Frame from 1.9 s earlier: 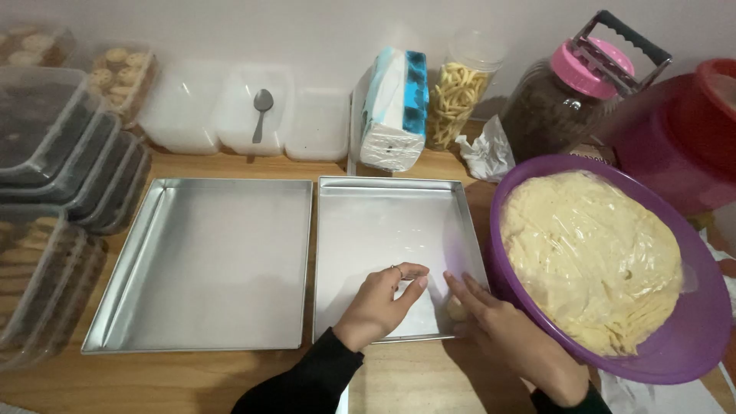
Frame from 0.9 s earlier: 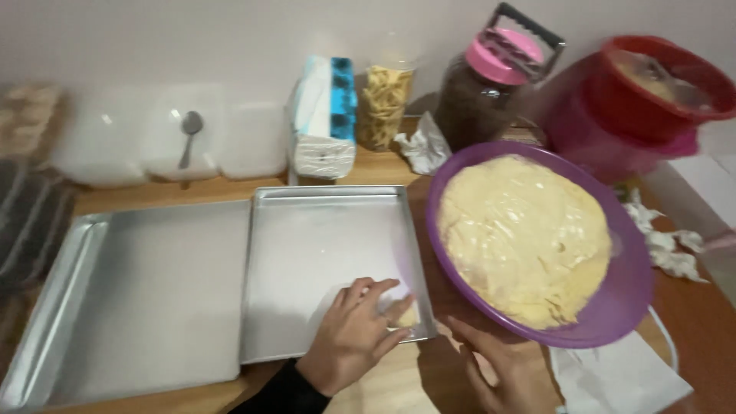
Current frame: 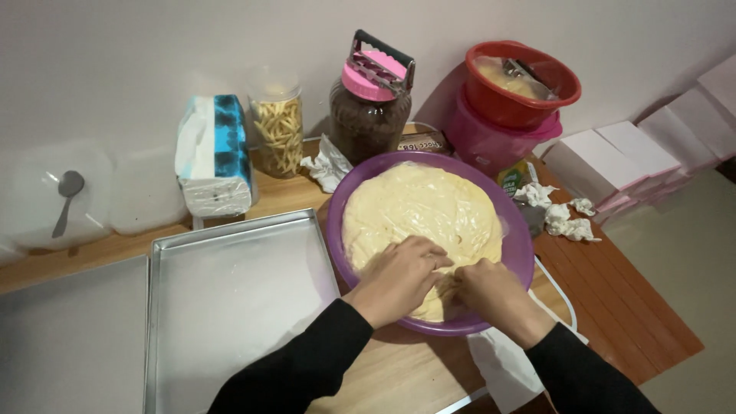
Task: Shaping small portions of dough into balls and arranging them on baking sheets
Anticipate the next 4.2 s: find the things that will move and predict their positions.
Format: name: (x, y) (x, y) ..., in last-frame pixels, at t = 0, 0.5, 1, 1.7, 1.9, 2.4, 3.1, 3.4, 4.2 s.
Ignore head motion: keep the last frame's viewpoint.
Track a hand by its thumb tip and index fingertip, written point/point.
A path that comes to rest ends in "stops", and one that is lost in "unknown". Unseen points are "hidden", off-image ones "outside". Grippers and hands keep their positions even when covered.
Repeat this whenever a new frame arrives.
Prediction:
small pale yellow dough portion: hidden hidden (469, 283) (473, 270) (479, 256) (482, 255) (542, 245) (520, 258) (493, 236)
left hand: (437, 277)/(443, 268) (431, 270)/(429, 272) (435, 281)/(436, 262) (470, 285)/(475, 266) (476, 265)/(478, 263) (491, 284)/(501, 243) (501, 281)/(496, 278) (483, 285)/(473, 276) (472, 249)/(474, 247)
right hand: (458, 294)/(464, 287) (439, 310)/(462, 303) (479, 294)/(468, 282) (489, 279)/(502, 242) (461, 300)/(478, 250) (475, 263)/(475, 255) (538, 250)/(533, 237) (520, 286)/(519, 251) (535, 290)/(511, 211)

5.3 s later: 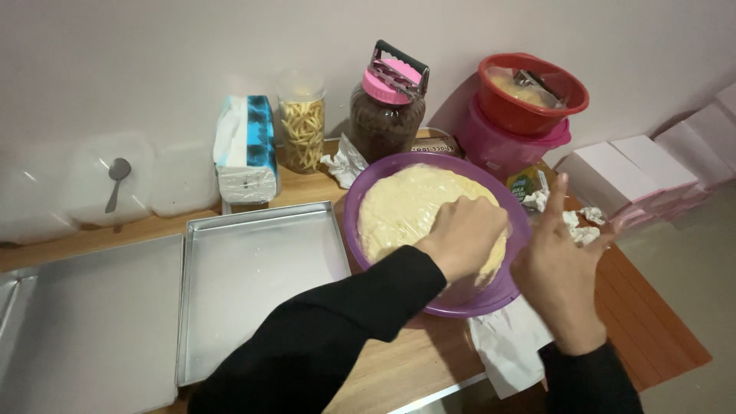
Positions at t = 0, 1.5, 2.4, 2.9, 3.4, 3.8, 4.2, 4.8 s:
small pale yellow dough portion: hidden (471, 255) (431, 213) (407, 236) (359, 242) (314, 254) (288, 256) (293, 240)
left hand: (476, 227)/(492, 232) (462, 271)/(447, 265) (454, 221)/(458, 216) (412, 228)/(424, 214) (307, 235)/(297, 201) (292, 252)/(306, 236) (285, 253)/(255, 202) (282, 268)/(262, 232)
right hand: (541, 246)/(565, 177) (484, 254)/(479, 248) (526, 240)/(502, 228) (410, 257)/(404, 220) (374, 240)/(374, 224) (331, 239)/(323, 234) (305, 243)/(327, 210) (295, 243)/(299, 223)

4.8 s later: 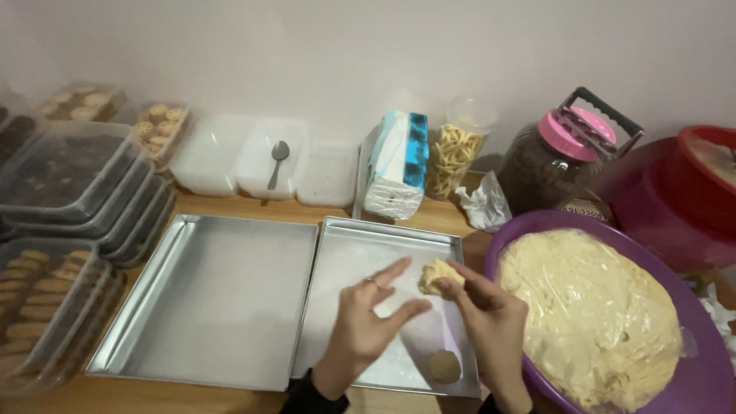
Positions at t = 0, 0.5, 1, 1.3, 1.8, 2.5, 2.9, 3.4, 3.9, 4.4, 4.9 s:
small pale yellow dough portion: (439, 277) (422, 301) (412, 353) (422, 314) (405, 320) (407, 312) (409, 341) (438, 293) (426, 300) (424, 351) (414, 316)
left hand: (429, 306)/(410, 258) (399, 296)/(410, 284) (396, 351)/(408, 348) (420, 303)/(434, 294) (412, 298)/(392, 252) (404, 289)/(401, 256) (411, 325)/(404, 272) (433, 329)/(417, 271) (405, 295)/(414, 278) (410, 348)/(425, 313) (405, 302)/(410, 297)
right hand: (443, 283)/(449, 261) (449, 298)/(443, 291) (432, 349)/(422, 279) (436, 298)/(434, 277) (407, 344)/(399, 290) (484, 287)/(447, 253) (405, 344)/(401, 314) (445, 295)/(451, 278) (447, 305)/(454, 277) (416, 344)/(424, 290) (453, 306)/(435, 286)

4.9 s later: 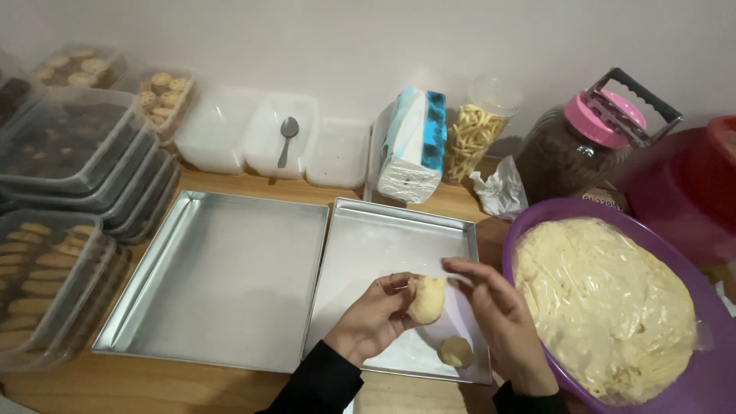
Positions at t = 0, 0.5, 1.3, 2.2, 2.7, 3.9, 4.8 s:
small pale yellow dough portion: (427, 299) (437, 302) (446, 287) (438, 305) (440, 309) (434, 287) (429, 302)
left hand: (417, 285)/(422, 280) (428, 287)/(438, 288) (418, 279)/(426, 273) (425, 292)/(425, 286) (430, 290)/(430, 287) (414, 274)/(422, 261) (421, 289)/(422, 285)
right hand: (471, 291)/(452, 269) (447, 310)/(441, 286) (477, 290)/(477, 278) (450, 286)/(447, 282) (446, 307)/(440, 291) (460, 293)/(462, 282) (452, 288)/(444, 279)

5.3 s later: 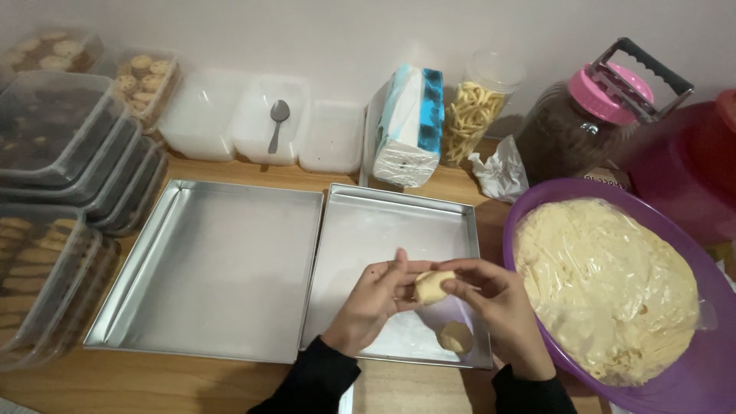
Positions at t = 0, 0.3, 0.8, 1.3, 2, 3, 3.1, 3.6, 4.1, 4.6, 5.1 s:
small pale yellow dough portion: (434, 286) (436, 274) (436, 269) (435, 335) (440, 298) (439, 271) (438, 275) (451, 342) (440, 296) (448, 279) (436, 273)
left hand: (407, 252)/(437, 266) (429, 277)/(430, 262) (416, 262)/(423, 259) (439, 326)/(431, 311) (425, 286)/(431, 276) (432, 278)/(427, 249) (424, 272)/(426, 263) (439, 319)/(462, 284) (429, 291)/(429, 278) (420, 267)/(440, 265) (433, 280)/(432, 262)
right hand: (441, 285)/(436, 269) (452, 274)/(452, 257) (449, 277)/(449, 255) (453, 334)/(460, 284) (454, 295)/(444, 262) (449, 281)/(455, 257) (453, 280)/(453, 267) (467, 322)/(481, 282) (461, 281)/(453, 275) (454, 284)/(454, 267) (440, 286)/(440, 264)

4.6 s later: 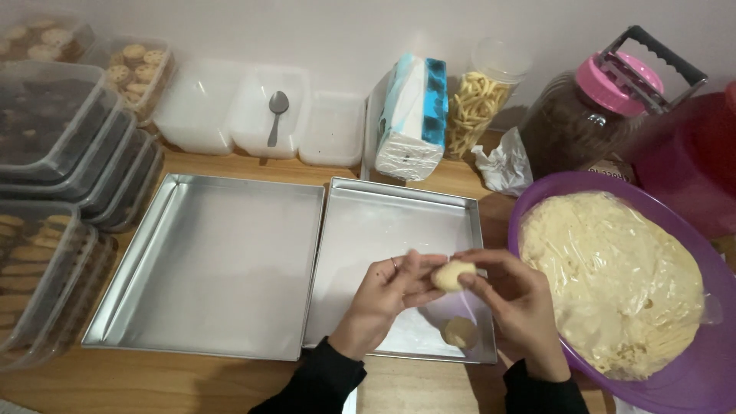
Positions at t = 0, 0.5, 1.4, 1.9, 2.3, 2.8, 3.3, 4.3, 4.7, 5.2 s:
small pale yellow dough portion: (453, 275) (440, 269) (468, 326) (448, 330) (449, 294) (448, 274) (435, 265) (440, 289) (439, 301) (438, 266)
left hand: (424, 264)/(444, 260) (437, 276)/(436, 258) (436, 310)/(445, 250) (444, 317)/(459, 310) (434, 279)/(439, 270) (450, 296)/(442, 260) (434, 271)/(431, 251) (428, 290)/(422, 282) (434, 283)/(428, 285) (428, 268)/(436, 256)
right hand: (459, 280)/(459, 262) (444, 282)/(444, 259) (492, 316)/(490, 310) (428, 299)/(443, 262) (463, 283)/(445, 263) (461, 269)/(449, 258) (442, 283)/(444, 254) (465, 274)/(462, 257) (458, 295)/(437, 277) (473, 264)/(449, 251)

